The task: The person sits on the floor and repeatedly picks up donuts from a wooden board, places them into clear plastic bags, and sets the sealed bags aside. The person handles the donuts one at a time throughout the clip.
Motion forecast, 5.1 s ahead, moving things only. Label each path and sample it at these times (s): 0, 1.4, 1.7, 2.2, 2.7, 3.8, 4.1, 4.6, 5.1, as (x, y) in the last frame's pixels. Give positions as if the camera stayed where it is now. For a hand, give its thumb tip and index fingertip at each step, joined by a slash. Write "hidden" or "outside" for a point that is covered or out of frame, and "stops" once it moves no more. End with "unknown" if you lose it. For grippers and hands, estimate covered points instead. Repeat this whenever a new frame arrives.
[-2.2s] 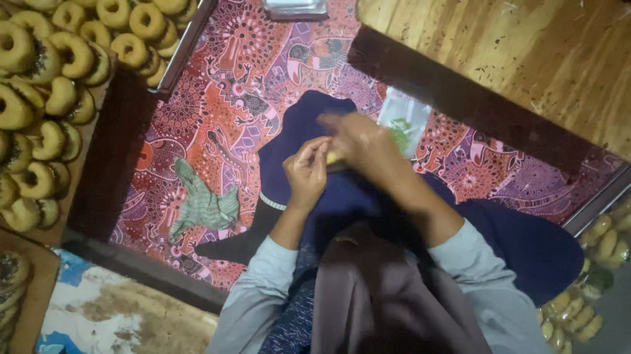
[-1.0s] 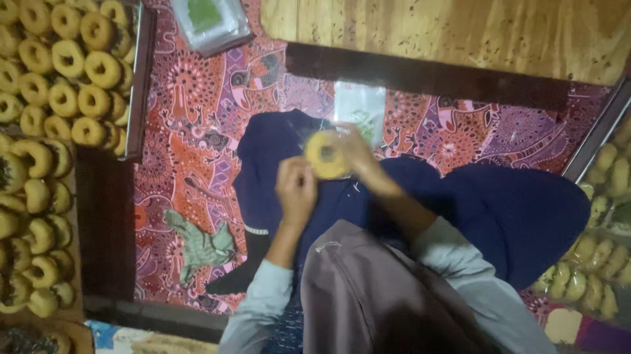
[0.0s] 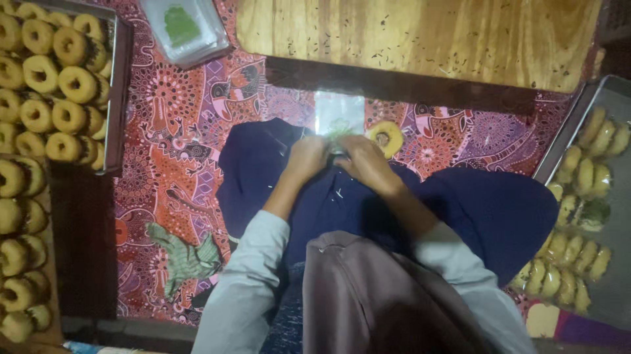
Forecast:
chocolate sprinkle and cheese donut: hidden outside outside (286, 63) (293, 103) (383, 33) (383, 33) (383, 33) (378, 25)
clear plastic bag with green logo: (338, 133) (266, 14) (264, 24) (268, 39) (285, 71) (295, 88) (299, 96) (313, 98) (283, 94)
left hand: (326, 151)/(326, 149) (227, 5)/outside (225, 24)/(247, 3) (239, 51)/(252, 17) (254, 67)/(263, 55) (262, 78)/(275, 68) (264, 82)/(274, 81) (285, 103)/(293, 73) (254, 86)/(269, 78)
right hand: (345, 153)/(345, 136) outside outside (295, 96)/(311, 35) (302, 125)/(319, 76) (365, 88)/(382, 62) (324, 129)/(322, 123) (295, 129)/(280, 93) (372, 57)/(415, 7)

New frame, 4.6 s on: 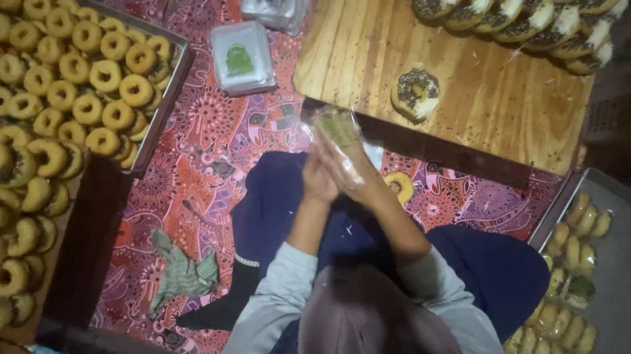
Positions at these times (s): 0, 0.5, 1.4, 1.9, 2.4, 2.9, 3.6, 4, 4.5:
chocolate sprinkle and cheese donut: (415, 94) (398, 89) (336, 141) (285, 210) (278, 253) (272, 231) (294, 208) (287, 192) (395, 178)
clear plastic bag with green logo: (337, 140) (308, 132) (334, 140) (291, 205) (285, 243) (278, 223) (294, 207) (289, 192) (395, 179)
left hand: (310, 140)/(320, 116) (284, 122)/(299, 117) (355, 183)/(322, 161) (289, 221)/(286, 210) (270, 221)/(273, 213) (265, 230)/(268, 221) (268, 209)/(274, 208) (276, 215)/(280, 225) (361, 167)/(359, 157)
right hand: (319, 164)/(312, 131) (387, 113)/(427, 79) (338, 159)/(351, 124) (298, 218)/(299, 198) (279, 235)/(270, 226) (321, 227)/(317, 188) (311, 188)/(309, 191) (326, 192)/(331, 197) (400, 170)/(403, 158)

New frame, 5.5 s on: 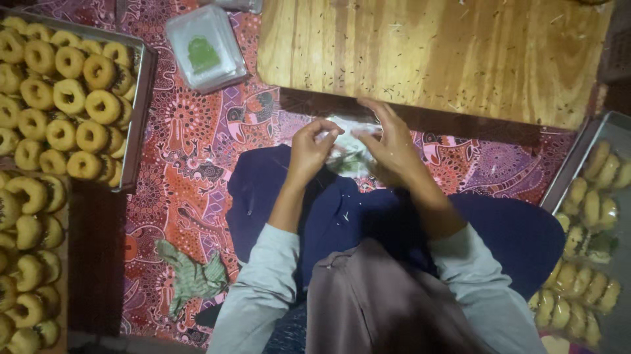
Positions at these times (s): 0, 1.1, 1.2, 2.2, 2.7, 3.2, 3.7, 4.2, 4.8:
chocolate sprinkle and cheese donut: hidden outside outside outside (317, 75) (307, 145) (323, 170) (335, 133) (322, 154)
clear plastic bag with green logo: (347, 148) (348, 159) (349, 161) (304, 59) (294, 69) (299, 101) (322, 131) (336, 117) (327, 141)
left hand: (338, 134)/(337, 132) (336, 145)/(338, 137) (337, 145)/(337, 137) (279, 43)/(286, 33) (269, 70)/(283, 55) (273, 96)/(285, 84) (295, 106)/(299, 87) (322, 131)/(325, 104) (354, 198)/(343, 174)
right hand: (359, 132)/(358, 116) (359, 137)/(354, 130) (354, 140)/(350, 133) outside (341, 114)/(361, 62) (328, 164)/(347, 108) (330, 166)/(348, 121) (345, 144)/(364, 103) (339, 157)/(346, 118)

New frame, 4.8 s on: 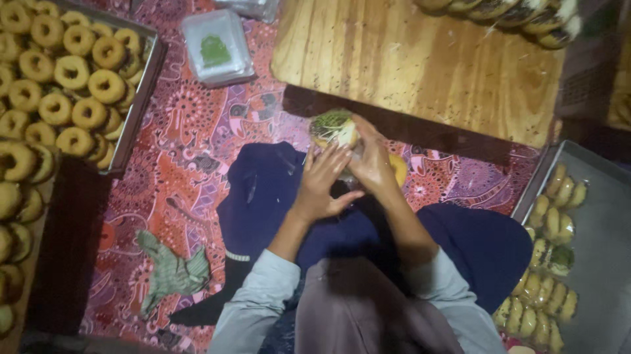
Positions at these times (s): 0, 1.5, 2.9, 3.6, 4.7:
donut in clear plastic bag: (373, 173) (373, 173) hidden (565, 198) hidden
chocolate sprinkle and cheese donut: (395, 169) (395, 169) hidden (574, 210) hidden
chocolate sprinkle and cheese donut: (335, 133) (299, 218) (416, 157) (615, 229) hidden
clear plastic bag with green logo: (395, 169) (395, 169) hidden (574, 210) hidden
clear plastic bag with green logo: (333, 133) (302, 219) (407, 159) (557, 222) hidden
left hand: (356, 188)/(347, 163) (257, 197)/(278, 190) (401, 145)/(396, 140) (538, 185)/(532, 172) (365, 118)/(361, 111)
right hand: (342, 150)/(351, 115) (310, 203)/(296, 194) (406, 164)/(405, 161) (573, 224)/(561, 205) unknown

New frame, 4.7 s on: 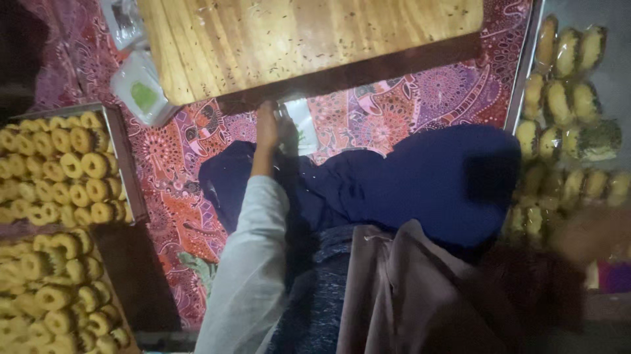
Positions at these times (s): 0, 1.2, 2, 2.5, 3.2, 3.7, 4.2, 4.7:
chocolate sprinkle and cheese donut: hidden hidden outside (200, 100) (202, 125) (210, 105) (217, 173) (224, 222)
clear plastic bag with green logo: (294, 126) (245, 141) (217, 80) (218, 88) (237, 101) (231, 93) (242, 164) (251, 206)
left hand: (282, 114)/(276, 109) (224, 156)/(203, 141) (163, 80)/(178, 66) (163, 106)/(176, 76) (190, 114)/(199, 98) (230, 125)/(211, 112) (238, 195)/(221, 182) (209, 214)/(212, 210)

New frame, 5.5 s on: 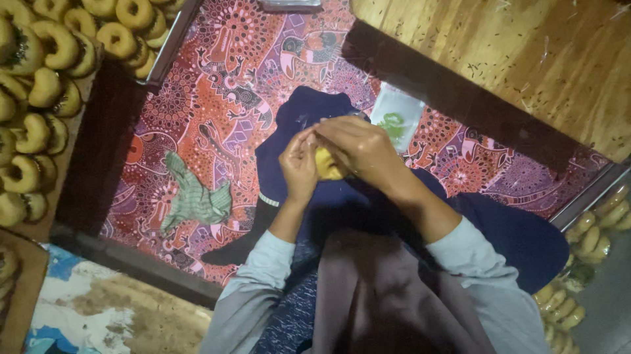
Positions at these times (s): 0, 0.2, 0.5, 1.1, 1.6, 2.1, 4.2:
chocolate sprinkle and cheese donut: (329, 163) (330, 167) (333, 156) (335, 145) (329, 159) (378, 136) (471, 149)
clear plastic bag with green logo: (328, 157) (327, 160) (337, 147) (337, 138) (329, 158) (378, 136) (471, 149)
clear plastic bag with green logo: (396, 117) (396, 117) (396, 117) (396, 117) (396, 117) (396, 117) (434, 26)
left hand: (311, 140)/(315, 133) (316, 142)/(319, 136) (312, 140)/(316, 134) (320, 154)/(322, 143) (304, 144)/(311, 147) (363, 134)/(362, 132) outside
right hand: (327, 150)/(322, 132) (330, 136)/(322, 116) (390, 120)/(392, 106) (359, 163)/(361, 128) (351, 135)/(340, 136) (398, 128)/(399, 120) (568, 3)/outside

